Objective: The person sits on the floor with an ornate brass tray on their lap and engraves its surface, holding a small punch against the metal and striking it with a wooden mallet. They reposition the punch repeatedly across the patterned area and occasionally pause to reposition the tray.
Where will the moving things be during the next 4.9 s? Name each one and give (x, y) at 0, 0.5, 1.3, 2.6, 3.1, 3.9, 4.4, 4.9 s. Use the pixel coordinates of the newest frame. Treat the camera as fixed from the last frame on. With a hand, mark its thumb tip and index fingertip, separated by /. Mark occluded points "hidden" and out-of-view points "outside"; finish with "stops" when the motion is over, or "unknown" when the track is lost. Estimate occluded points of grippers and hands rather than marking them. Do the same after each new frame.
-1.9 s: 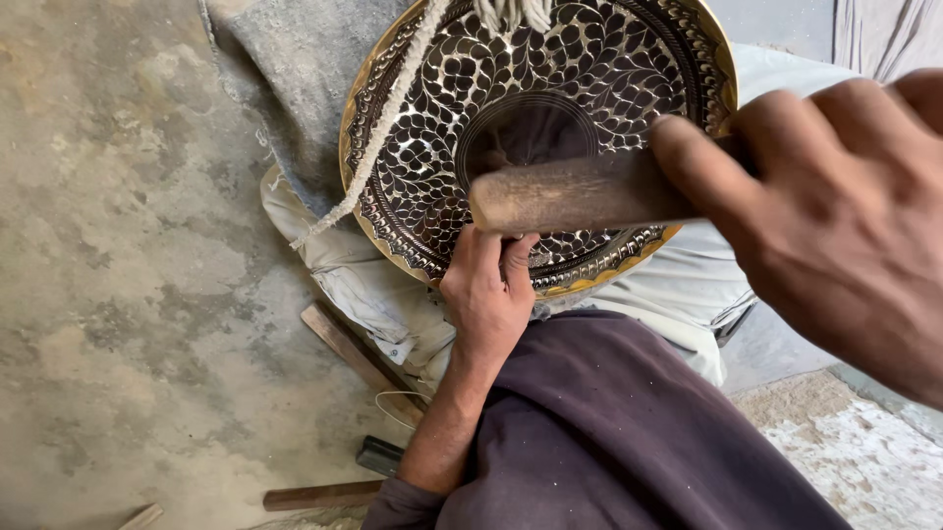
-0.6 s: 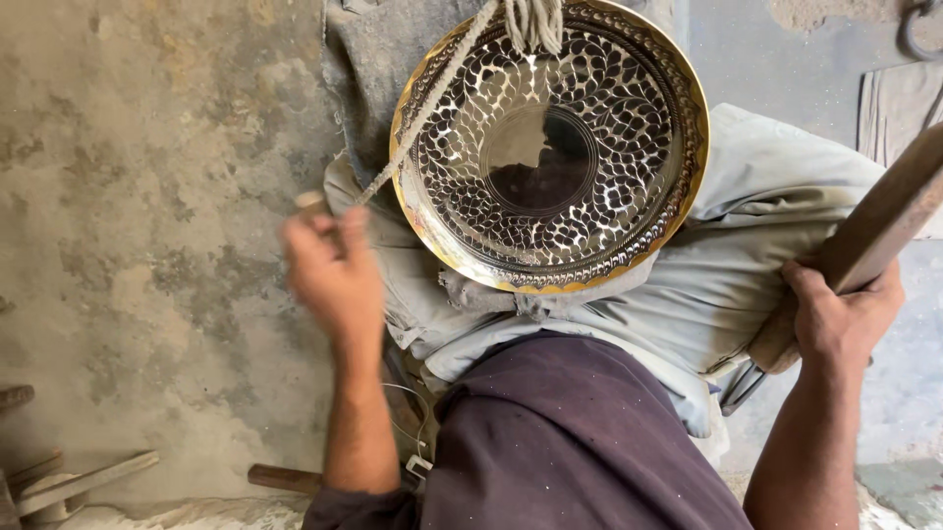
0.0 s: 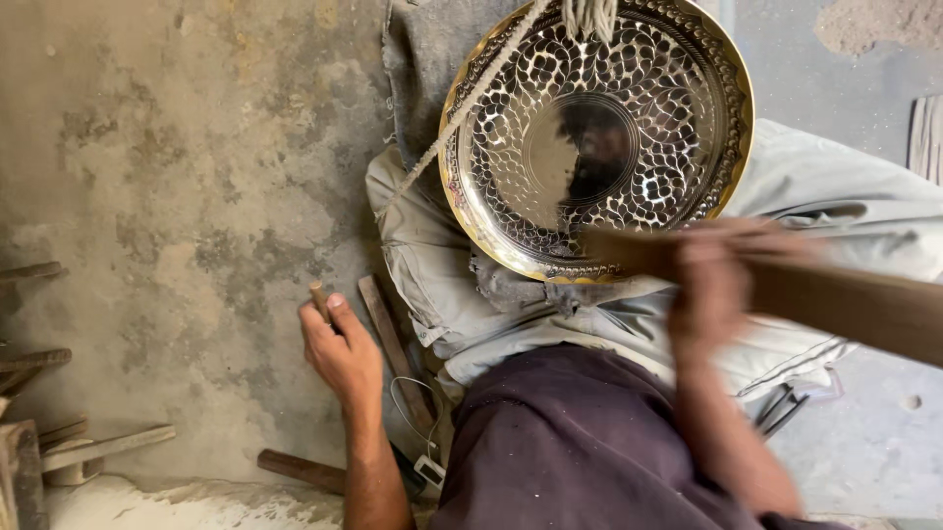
wooden mallet: (788, 287) (695, 265) (849, 229) (669, 154) (738, 194) (815, 162) (723, 153) (666, 137)
small engraving punch: (321, 300) (317, 304) (553, 205) (558, 215) (566, 207) (527, 183) (554, 198) (549, 201)
left hand: (338, 296)/(334, 308) (334, 295)/(335, 292) (569, 223)/(555, 194) (578, 222)/(555, 210) (601, 204)/(587, 185) (560, 206)/(541, 184) (569, 215)/(555, 185) (566, 217)/(549, 201)
right hand: (718, 250)/(760, 239) (625, 247)/(633, 230) (781, 289)/(857, 215) (730, 155)/(705, 100) (825, 202)/(794, 145) (879, 204)/(861, 126) (816, 168)/(778, 116) (737, 174)/(700, 119)

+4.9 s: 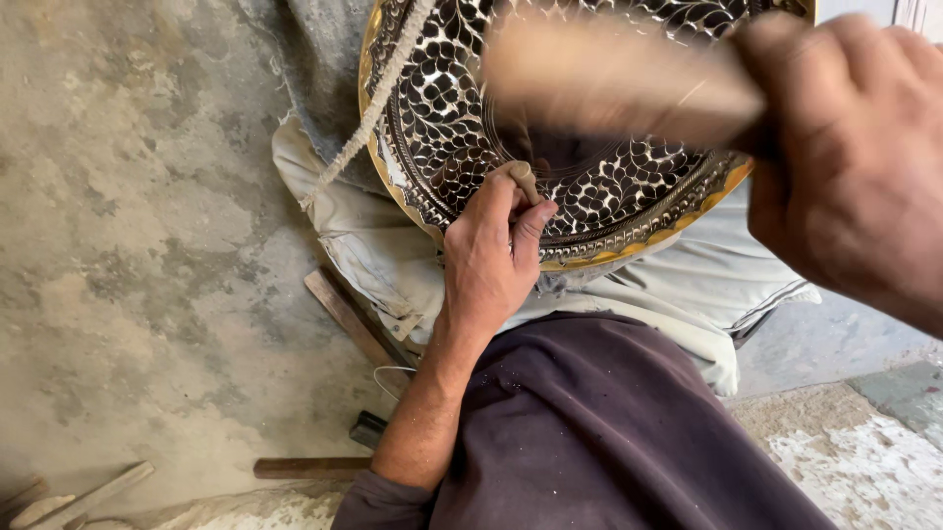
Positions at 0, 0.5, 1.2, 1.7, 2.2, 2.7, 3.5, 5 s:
wooden mallet: (678, 88) (671, 127) (667, 115) (659, 117) (671, 41) (700, 47) (692, 140) (690, 98)
small engraving punch: (526, 183) (527, 192) (525, 190) (525, 191) (523, 177) (526, 176) (532, 186) (507, 188)
left hand: (551, 199)/(526, 183) (549, 202)/(526, 189) (549, 203)/(522, 184) (548, 199)/(524, 185) (547, 196)/(524, 182) (550, 194)/(527, 175) (552, 200)/(534, 177) (533, 203)/(510, 193)
right hand: (776, 130)/(729, 62) (775, 134)/(739, 58) (761, 103)/(715, 34) (755, 105)/(713, 7) (769, 90)/(715, 1) (804, 107)/(732, 30) (820, 151)/(758, 70) (806, 116)/(711, 36)

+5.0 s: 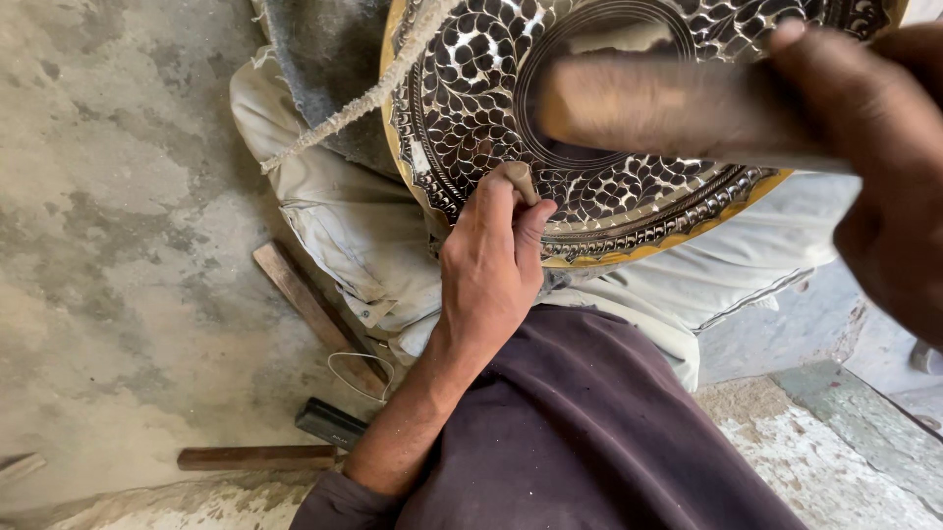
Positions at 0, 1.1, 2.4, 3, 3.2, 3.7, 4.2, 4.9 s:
wooden mallet: (737, 112) (763, 63) (697, 151) (703, 155) (713, 157) (717, 169) (717, 186) (849, 90)
small engraving punch: (523, 183) (523, 180) (531, 196) (536, 198) (536, 192) (543, 201) (544, 208) (527, 183)
left hand: (550, 202)/(526, 188) (550, 198)/(526, 184) (552, 203)/(529, 192) (554, 207)/(534, 188) (553, 208)/(538, 180) (556, 211)/(542, 174) (554, 208)/(550, 169) (549, 201)/(530, 169)
right hand: (843, 147)/(783, 51) (817, 93)/(726, 28) (806, 145)/(752, 59) (814, 195)/(760, 102) (805, 182)/(765, 102) (804, 193)/(780, 105) (822, 210)/(785, 118) (819, 141)/(762, 73)

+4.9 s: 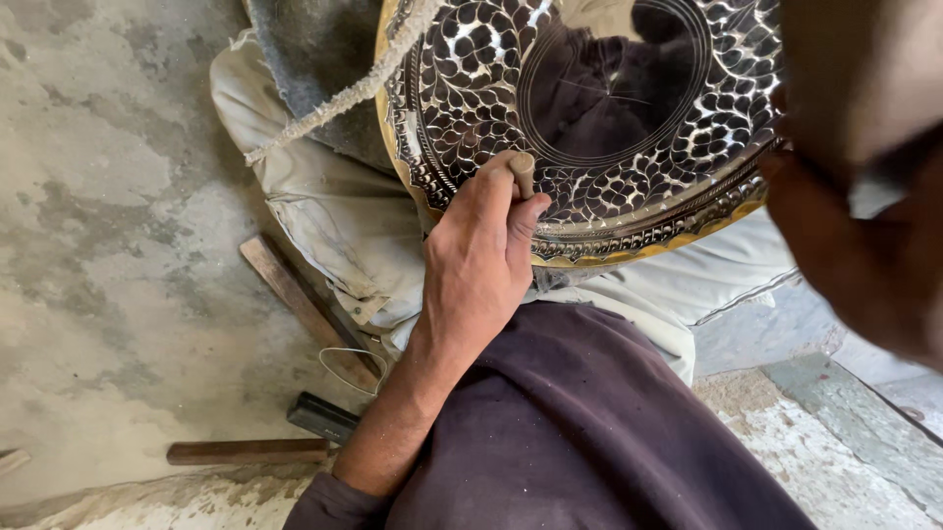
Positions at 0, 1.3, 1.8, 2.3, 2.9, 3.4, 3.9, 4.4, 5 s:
wooden mallet: (869, 81) (718, 129) (711, 118) (719, 131) (714, 157) (738, 145) (797, 63) (706, 122) (873, 244)
small engraving punch: (523, 175) (530, 174) (533, 176) (539, 179) (545, 184) (523, 175) (526, 169) (527, 163) (382, 106)
left hand: (545, 195)/(526, 161) (547, 195)/(530, 155) (546, 199)/(531, 152) (551, 199)/(537, 155) (551, 201)/(548, 153) (542, 196)/(524, 162) (547, 192)/(526, 149) (544, 189)/(528, 143) (412, 141)/(382, 109)
right hand: (833, 136)/(777, 61) (856, 133)/(784, 27) (859, 144)/(786, 56) (840, 188)/(784, 77) (825, 202)/(787, 104) (853, 170)/(802, 84) (862, 134)/(785, 31) (813, 159)/(792, 81) (800, 279)/(836, 265)

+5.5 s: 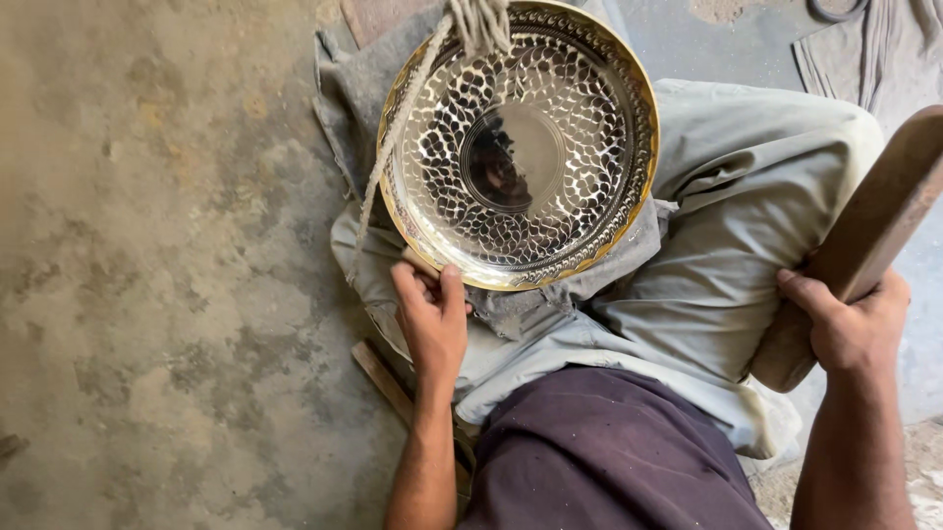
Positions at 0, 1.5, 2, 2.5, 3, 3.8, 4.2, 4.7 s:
wooden mallet: (855, 247) (748, 120) (680, 143) (690, 148) (705, 138) (708, 153) (699, 169) (729, 157)
small engraving punch: (421, 266) (561, 189) (559, 197) (564, 201) (575, 192) (587, 194) (577, 206) (596, 194)
left hand: (451, 266)/(432, 266) (575, 212)/(565, 174) (573, 213)/(561, 183) (575, 215)/(566, 179) (580, 220)/(574, 177) (582, 224)/(585, 173) stops
right hand: (792, 278)/(804, 275) (742, 185)/(770, 139) (734, 155)/(725, 113) (752, 133)/(714, 107) (757, 145)/(719, 118) (753, 159)/(727, 129) (748, 160)/(726, 129) (756, 173)/(734, 136)

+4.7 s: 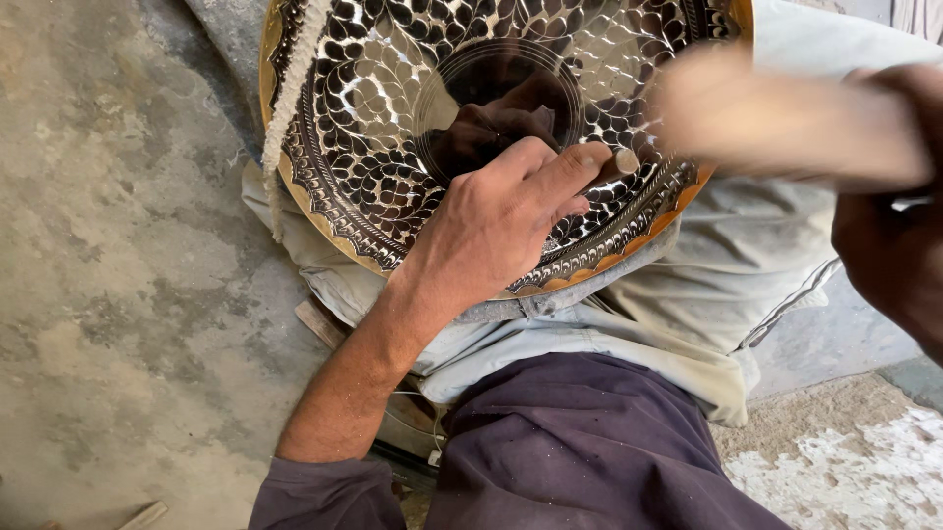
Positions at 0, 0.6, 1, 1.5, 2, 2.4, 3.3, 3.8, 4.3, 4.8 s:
wooden mallet: (818, 130) (808, 153) (785, 181) (822, 81) (878, 67) (747, 62) (720, 111) (715, 112) (740, 92) (679, 119)
small engraving punch: (613, 168) (617, 169) (608, 171) (520, 182) (517, 175) (521, 168) (524, 179) (520, 183) (517, 173) (508, 189)
left hand: (582, 205)/(611, 144) (585, 201)/(619, 150) (583, 201)/(609, 157) (547, 192)/(523, 158) (547, 190)/(521, 157) (547, 187)/(524, 154) (545, 189)/(525, 156) (543, 191)/(523, 156) (537, 189)/(519, 158) (534, 194)/(509, 175)
right hand: (847, 157)/(841, 102) (843, 176)/(837, 121) (830, 203)/(829, 145) (838, 160)/(825, 96) (838, 121)/(808, 50) (854, 103)/(814, 26) (867, 98)/(805, 18) (883, 111)/(833, 30) (816, 148)/(801, 47) (799, 138)/(770, 22)

